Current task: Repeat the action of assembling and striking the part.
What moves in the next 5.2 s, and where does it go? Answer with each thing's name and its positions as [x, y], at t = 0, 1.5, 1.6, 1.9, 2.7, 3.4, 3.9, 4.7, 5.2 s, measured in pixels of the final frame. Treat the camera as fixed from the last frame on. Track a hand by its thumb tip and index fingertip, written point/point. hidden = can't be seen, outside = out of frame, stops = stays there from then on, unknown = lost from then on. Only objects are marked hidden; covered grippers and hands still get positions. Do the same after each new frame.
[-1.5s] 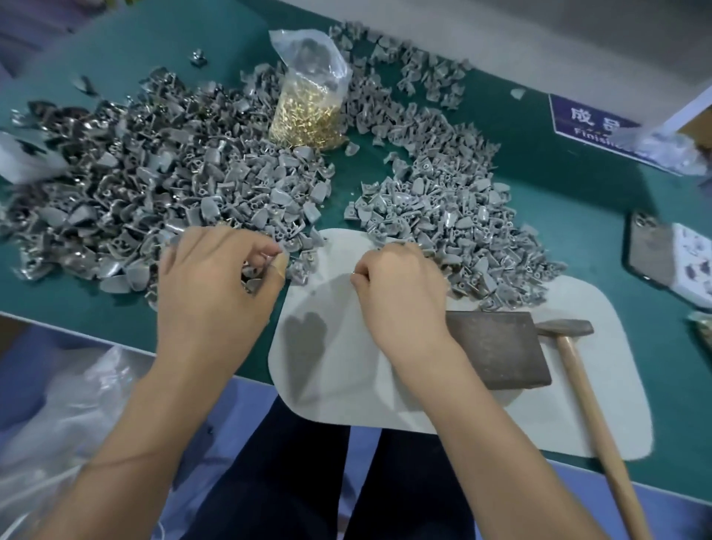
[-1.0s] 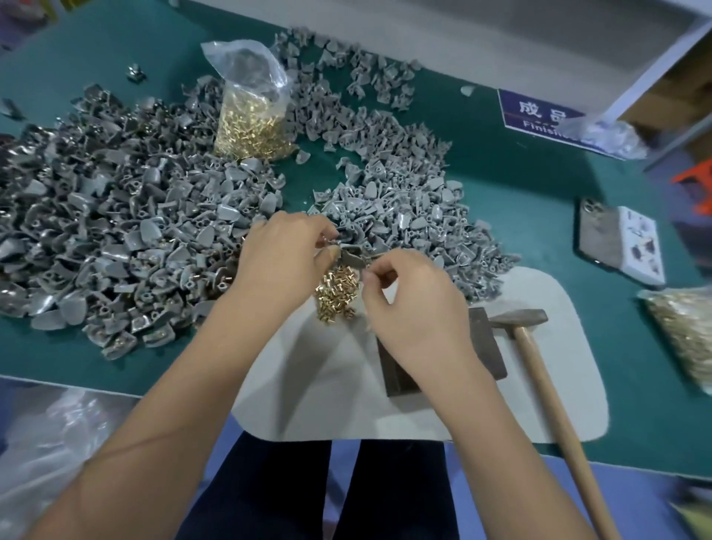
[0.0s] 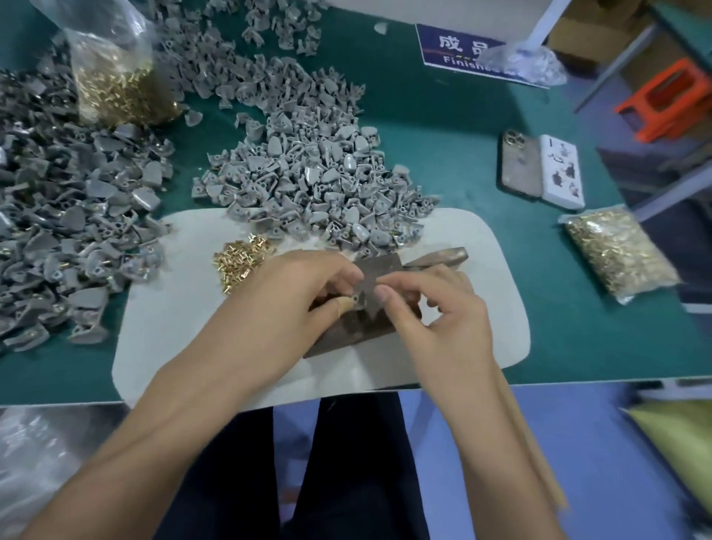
wooden-handled hammer: [497, 376] [497, 376] [497, 376] [497, 376] [497, 376] [488, 340] [467, 366] [458, 359] [455, 359]
gray plastic clip part: [357, 296] [344, 300] [345, 299] [347, 302] [344, 301] [355, 302] stops
small brass rivet: [376, 286] [350, 299] [350, 298] [352, 301] [349, 300] [356, 300] stops
left hand: [349, 304]/[368, 280] [339, 308]/[347, 299] [340, 310]/[348, 301] [336, 312]/[347, 303] [334, 310]/[345, 299] [341, 305]/[348, 299] [346, 305]/[350, 296] stops
right hand: [378, 289]/[374, 284] [361, 299]/[354, 301] [359, 300]/[351, 303] [356, 299]/[355, 306] [358, 300]/[356, 297] [461, 304]/[475, 297] [432, 326]/[419, 327] [436, 323]/[417, 304] [433, 317]/[421, 318]

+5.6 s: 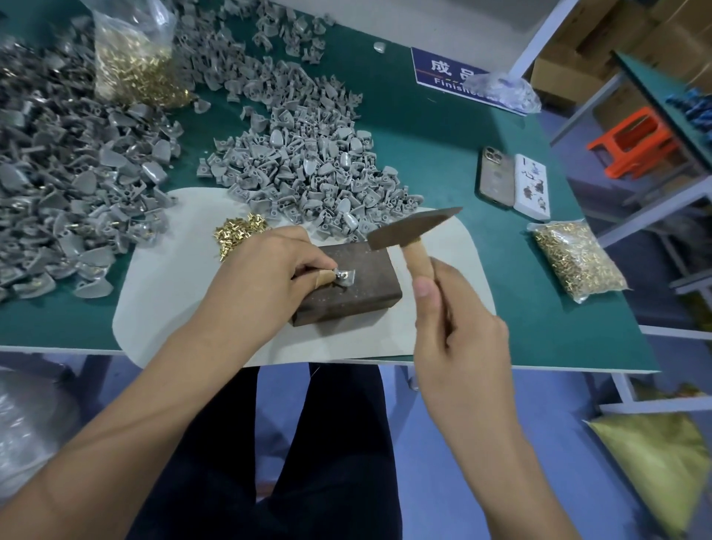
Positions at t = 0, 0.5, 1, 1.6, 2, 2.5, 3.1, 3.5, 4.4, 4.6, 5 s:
wooden-handled hammer: [442, 317] [470, 333] [458, 329] stops
gray plastic clip part: [345, 277] [338, 262] [121, 210] hidden hidden hidden hidden hidden hidden hidden hidden
gray plastic clip part: hidden hidden hidden hidden hidden [257, 184] [321, 224] [368, 242] [317, 270] stops
small brass rivet: [345, 275] [338, 261] hidden hidden hidden hidden hidden hidden hidden hidden hidden
small brass rivet: hidden hidden hidden hidden hidden hidden [387, 220] [403, 255] [322, 269] stops
left hand: [334, 274]/[338, 264] [324, 268]/[328, 263] [113, 210]/[107, 210] [191, 214]/[194, 206] [263, 202]/[259, 187] [258, 188]/[256, 184] [337, 233]/[327, 211] [371, 248]/[376, 241] [313, 277]/[314, 267] stops
right hand: [426, 281]/[408, 272] [449, 305]/[447, 271] [267, 248]/[269, 241] [258, 238]/[258, 239] [259, 241]/[264, 242] [259, 236]/[265, 240] [395, 225]/[394, 212] [409, 256]/[409, 248] [329, 269]/[324, 266] [328, 266]/[322, 271] [329, 266]/[325, 275]

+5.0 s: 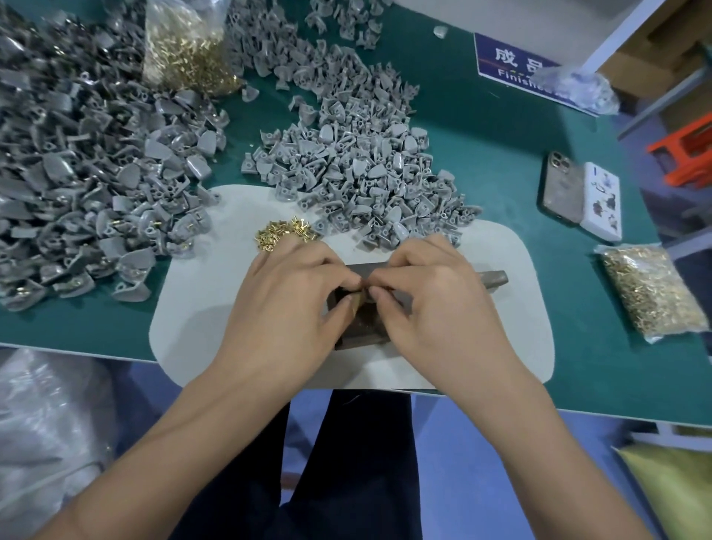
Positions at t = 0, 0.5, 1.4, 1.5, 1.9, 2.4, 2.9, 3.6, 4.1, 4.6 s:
wooden-handled hammer: [495, 279] [495, 279] [535, 370] [554, 350] [520, 387] [483, 377] [480, 386] [541, 376] [545, 414] [545, 414]
gray plastic clip part: [364, 291] [366, 292] [375, 295] [375, 296] [376, 297] [367, 295] [372, 296] [367, 297] [174, 220] hidden
left hand: [357, 301]/[361, 290] [364, 300]/[359, 291] [359, 295]/[360, 290] [359, 294]/[359, 289] [361, 296]/[361, 292] [366, 297]/[366, 289] [366, 297]/[367, 287] [352, 299]/[351, 295] [165, 229]/[153, 224] [189, 234]/[174, 201]
right hand: [380, 288]/[375, 297] [381, 292]/[371, 290] [516, 298]/[524, 320] [537, 289]/[524, 311] [448, 294]/[439, 294] [420, 300]/[415, 280] [429, 303]/[419, 285] [502, 299]/[504, 312] [352, 243]/[346, 241] [270, 257]/[276, 255]

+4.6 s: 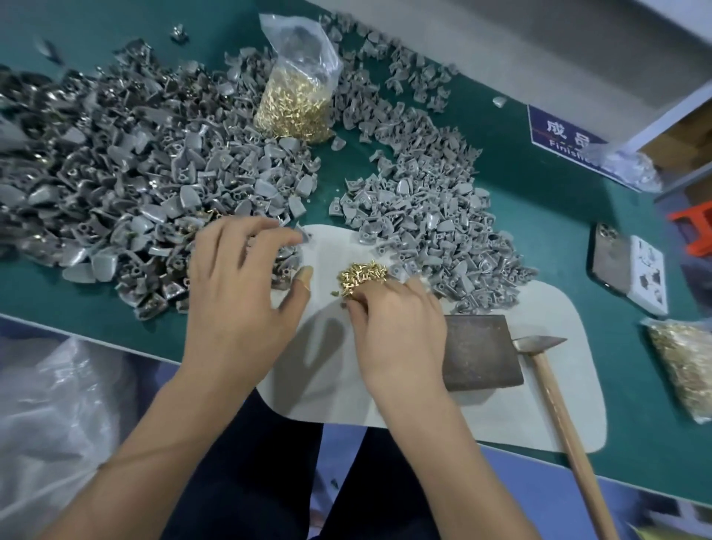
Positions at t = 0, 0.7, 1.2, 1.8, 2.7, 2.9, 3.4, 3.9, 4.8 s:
gray plastic clip part: hidden hidden [408, 258] [427, 269] [469, 353] [466, 352] [461, 354] [452, 351] [453, 351]
small brass rivet: hidden hidden hidden [492, 279] [495, 360] [489, 355] [486, 345] [457, 350] [458, 350]
left hand: [299, 269]/[291, 240] [390, 248]/[392, 242] [404, 260]/[407, 248] [425, 265]/[430, 264] [471, 351]/[467, 343] [465, 351]/[466, 340] [453, 352]/[455, 339] [446, 353]/[450, 344] [448, 353]/[449, 345]
right hand: [356, 296]/[357, 293] [405, 286]/[394, 267] [431, 280]/[423, 261] [501, 274]/[491, 256] [530, 363]/[522, 343] [495, 353]/[492, 354] [483, 348]/[483, 350] [464, 348]/[461, 349] [466, 350]/[456, 356]

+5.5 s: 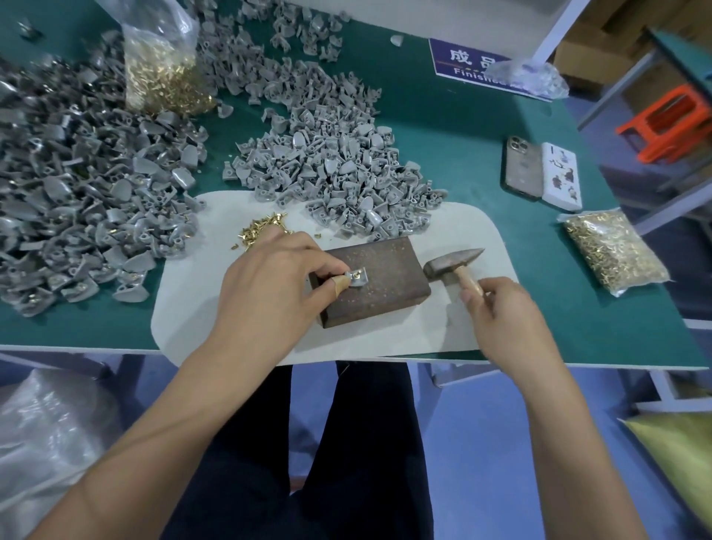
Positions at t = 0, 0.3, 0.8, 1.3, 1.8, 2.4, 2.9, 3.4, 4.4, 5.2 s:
wooden-handled hammer: [501, 323] [478, 310] [450, 308] [433, 321] [461, 301] [437, 327] [446, 315] [512, 339] stops
gray plastic clip part: [357, 277] [357, 277] [357, 277] [354, 281] [357, 280] [357, 282] [357, 281] [358, 284] [126, 216] hidden
left hand: [350, 278]/[347, 274] [351, 281]/[347, 275] [352, 281]/[349, 274] [351, 281]/[347, 274] [350, 280]/[347, 272] [350, 280]/[348, 270] [348, 279]/[347, 273] [343, 284]/[345, 280] [127, 214]/[120, 219] [205, 209]/[213, 206]
right hand: [469, 289]/[473, 309] [439, 267]/[431, 274] [426, 254]/[415, 269] [402, 272]/[390, 279] [442, 250]/[429, 265] [401, 277]/[393, 282] [427, 271]/[410, 266] [477, 282]/[479, 272] [225, 238]/[223, 236] [328, 207]/[317, 191]

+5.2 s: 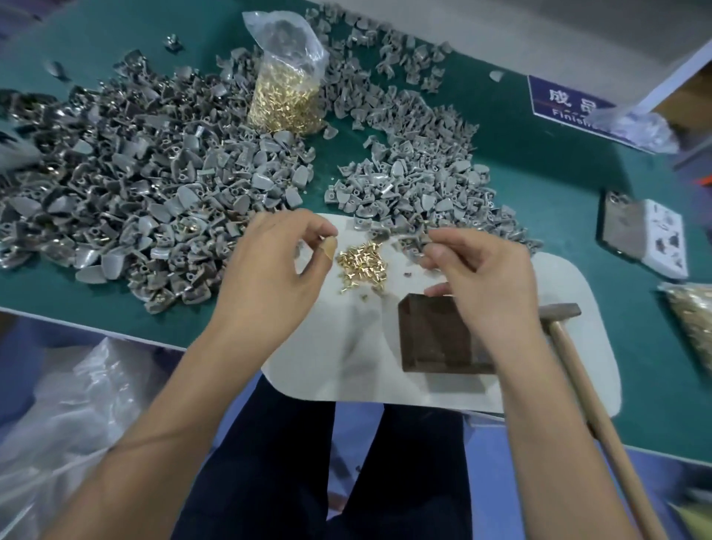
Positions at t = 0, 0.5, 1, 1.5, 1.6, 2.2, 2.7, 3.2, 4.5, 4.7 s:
wooden-handled hammer: [587, 390] [587, 390] [587, 390] [587, 390] [587, 390] [587, 390] [587, 390] [587, 390] [571, 389] [600, 378]
gray plastic clip part: hidden [398, 233] [469, 313] [466, 316] [467, 325] [458, 323] [456, 323] [460, 326] stops
small brass rivet: [426, 244] [480, 274] [503, 305] [513, 333] [509, 333] [465, 320] stops
left hand: [328, 238]/[334, 237] [397, 231]/[398, 224] [463, 296]/[482, 293] [480, 324]/[472, 310] [483, 339]/[464, 319] [445, 327]/[457, 329] [442, 329]/[456, 322] [452, 326]/[454, 323] stops
right hand: [436, 248]/[430, 232] [484, 271]/[486, 271] [503, 306]/[511, 296] [517, 338]/[521, 330] [512, 338]/[516, 328] [470, 320]/[466, 321] [473, 321]/[467, 328] [471, 322]/[460, 317] [533, 354]/[525, 320] [564, 351]/[555, 309]

